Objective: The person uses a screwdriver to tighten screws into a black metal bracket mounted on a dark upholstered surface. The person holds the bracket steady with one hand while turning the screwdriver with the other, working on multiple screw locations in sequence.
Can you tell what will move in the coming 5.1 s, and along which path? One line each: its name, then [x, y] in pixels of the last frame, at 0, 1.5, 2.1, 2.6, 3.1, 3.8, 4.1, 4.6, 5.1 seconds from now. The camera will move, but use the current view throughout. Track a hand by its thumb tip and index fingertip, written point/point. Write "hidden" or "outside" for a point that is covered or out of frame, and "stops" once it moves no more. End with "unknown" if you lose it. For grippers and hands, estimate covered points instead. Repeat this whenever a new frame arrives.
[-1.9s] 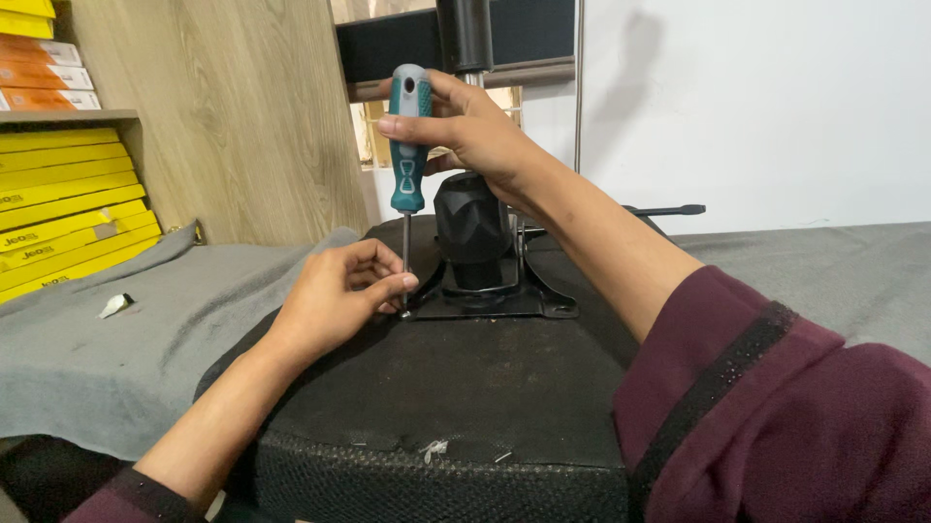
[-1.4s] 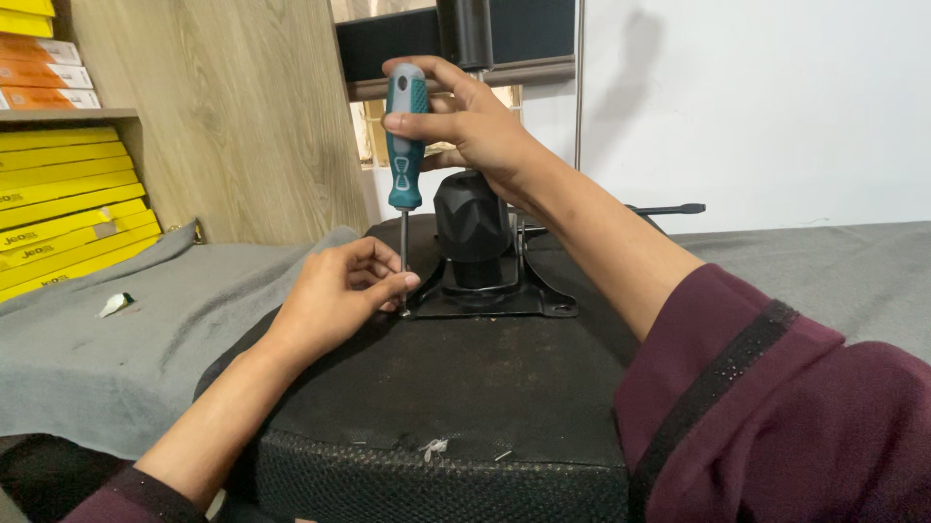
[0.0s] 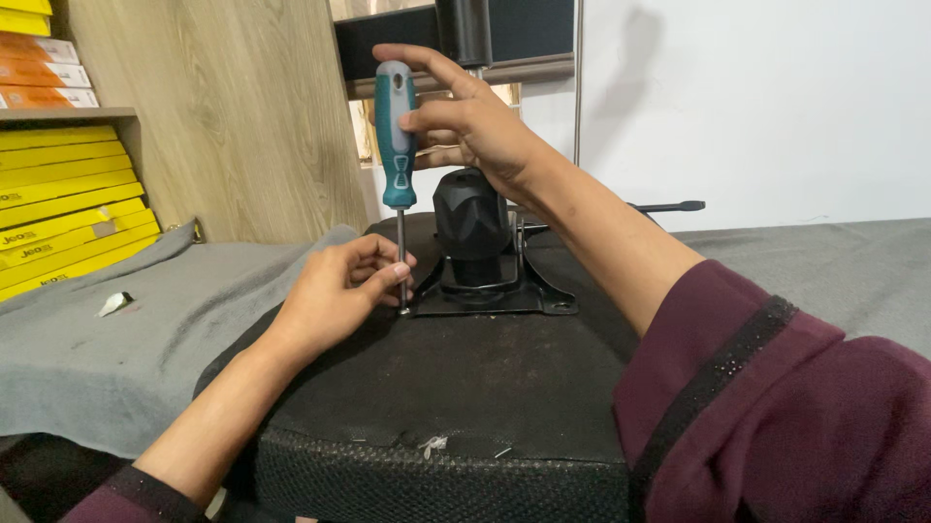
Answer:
right hand: [404, 130]/[381, 53] [388, 122]/[383, 56] [384, 118]/[382, 63] [387, 115]/[388, 76] [395, 106]/[385, 64] [395, 117]/[387, 66] [400, 115]/[390, 61] stops

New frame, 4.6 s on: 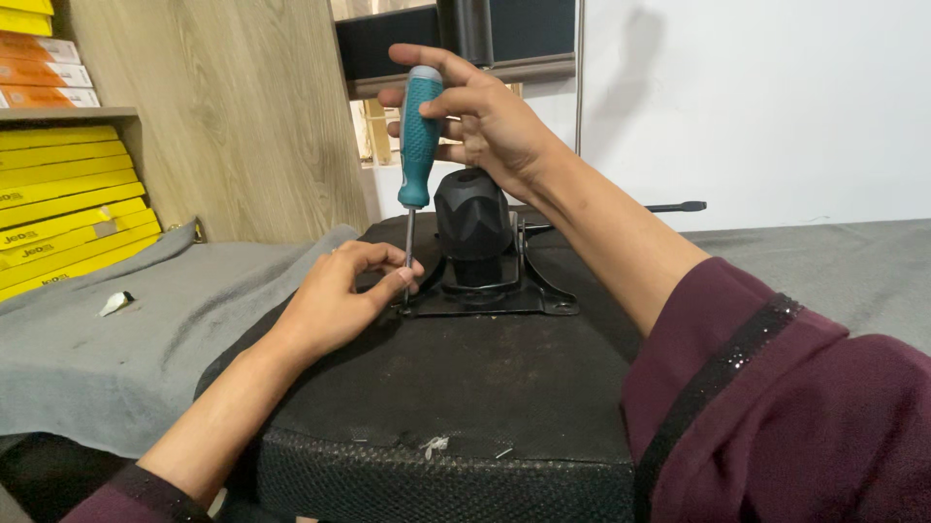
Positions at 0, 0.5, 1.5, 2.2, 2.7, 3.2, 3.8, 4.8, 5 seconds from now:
teal and grey screwdriver: [416, 170] [421, 172] [424, 169] [429, 170] [423, 172] [435, 172] [430, 171] [422, 173] [411, 172]
left hand: [414, 271]/[413, 268] [413, 278]/[412, 274] [421, 277]/[410, 283] [419, 271]/[413, 274] [419, 266]/[433, 268] [418, 272]/[426, 271] [419, 274]/[421, 273] [421, 279]/[408, 286] [424, 279]/[409, 284]
right hand: [415, 112]/[396, 52] [409, 116]/[399, 57] [398, 110]/[410, 68] [407, 114]/[415, 84] [423, 119]/[420, 61] [438, 122]/[423, 81] [429, 85]/[430, 70] [415, 98]/[417, 62] [409, 101]/[406, 62]

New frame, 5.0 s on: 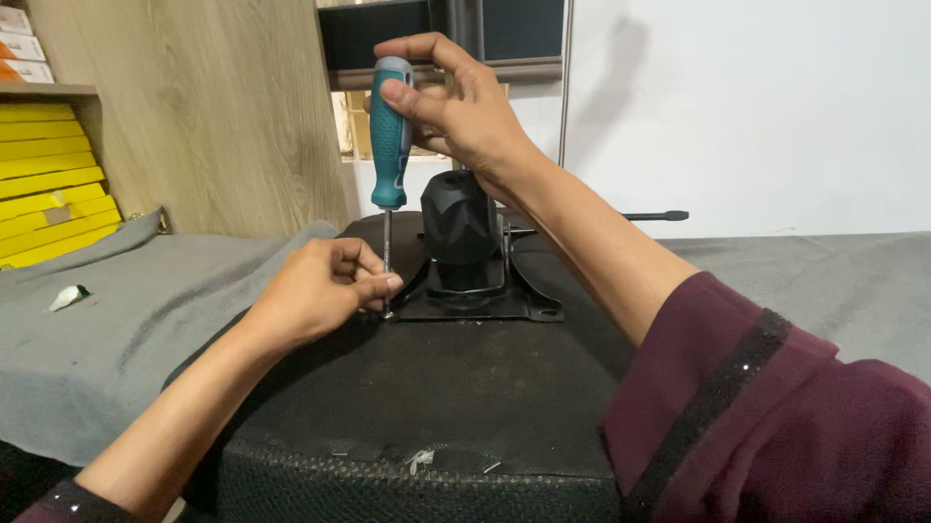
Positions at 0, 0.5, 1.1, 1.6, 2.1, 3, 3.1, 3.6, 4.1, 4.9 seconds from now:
left hand: [400, 280]/[384, 284] [398, 282]/[382, 288] [393, 262]/[403, 254] [393, 271]/[389, 275] [397, 271]/[387, 276] [388, 259]/[395, 253] [391, 260]/[400, 258] [389, 265]/[385, 270] [395, 266]/[381, 276] [401, 271]/[375, 279]
right hand: [387, 97]/[384, 56] [377, 85]/[381, 52] [390, 78]/[372, 51] [378, 87]/[373, 60] [377, 85]/[365, 56] [381, 80]/[367, 52] [371, 79]/[358, 44] [359, 89]/[349, 50] [355, 91]/[347, 54] [363, 89]/[358, 45]

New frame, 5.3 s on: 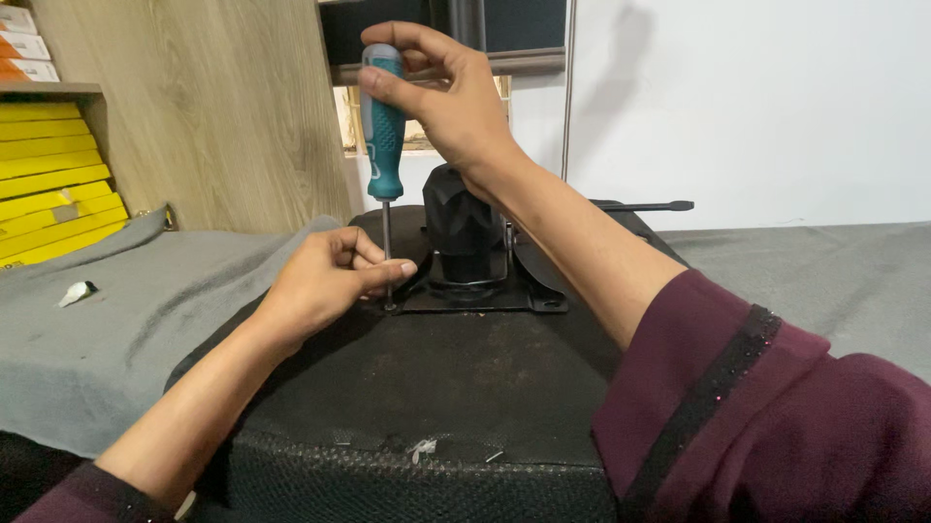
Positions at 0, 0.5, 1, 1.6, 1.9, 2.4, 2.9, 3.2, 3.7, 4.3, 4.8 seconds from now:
left hand: [405, 270]/[379, 276] [391, 252]/[390, 252] [401, 252]/[382, 255] [393, 247]/[395, 249] [404, 255]/[387, 253] [392, 245]/[407, 235] [399, 253]/[390, 259] [398, 255]/[390, 255] [397, 249]/[397, 253] [396, 253]/[409, 248] [410, 262]/[389, 264]
right hand: [361, 81]/[361, 35] [374, 64]/[353, 34] [365, 94]/[365, 27] [355, 101]/[362, 37] [358, 108]/[377, 44] [382, 102]/[366, 24] [355, 110]/[372, 47] [376, 104]/[379, 42] [355, 109]/[376, 68] [362, 115]/[387, 88] [362, 127]/[381, 41]

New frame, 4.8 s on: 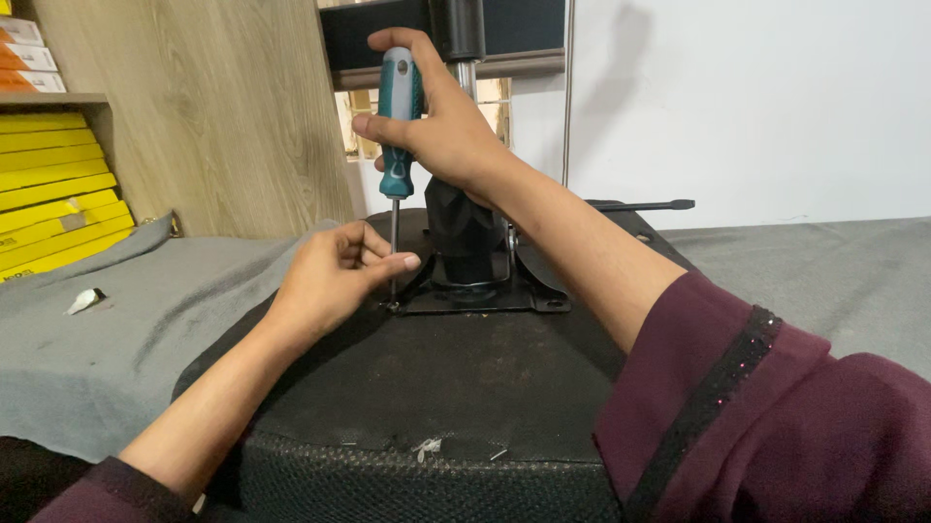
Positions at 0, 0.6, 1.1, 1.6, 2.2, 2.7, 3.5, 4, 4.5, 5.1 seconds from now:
teal and grey screwdriver: [397, 160] [391, 159] [377, 157] [383, 156] [385, 154] [388, 154] [384, 155] [379, 153] [384, 155] [376, 153]
left hand: [408, 264]/[387, 266] [409, 258]/[389, 259] [396, 252]/[393, 247] [389, 245]/[398, 238] [389, 245]/[396, 232] [387, 241]/[399, 234] [391, 242]/[404, 236] [402, 246]/[391, 246] [387, 230]/[406, 220] [401, 240]/[385, 230]
right hand: [358, 131]/[376, 46] [354, 134]/[371, 36] [356, 144]/[365, 43] [355, 157]/[358, 27] [365, 165]/[378, 44] [372, 170]/[381, 35] [359, 154]/[371, 39] [353, 152]/[366, 35] [366, 144]/[368, 30] [348, 136]/[363, 30]

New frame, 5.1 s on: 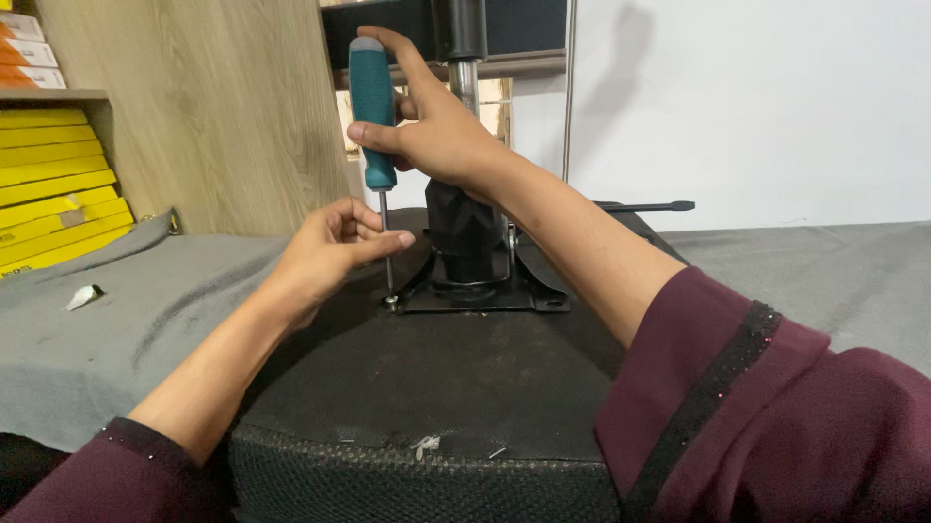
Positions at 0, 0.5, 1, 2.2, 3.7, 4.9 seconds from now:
left hand: [401, 240]/[385, 231] [389, 236]/[402, 232] [377, 228]/[395, 221] [393, 237]/[411, 233] [378, 224]/[393, 211] [388, 237]/[379, 239]
right hand: [349, 135]/[366, 30] [357, 138]/[368, 26] [353, 136]/[366, 28] [354, 126]/[374, 23] [355, 162]/[373, 25] [346, 152]/[362, 23]

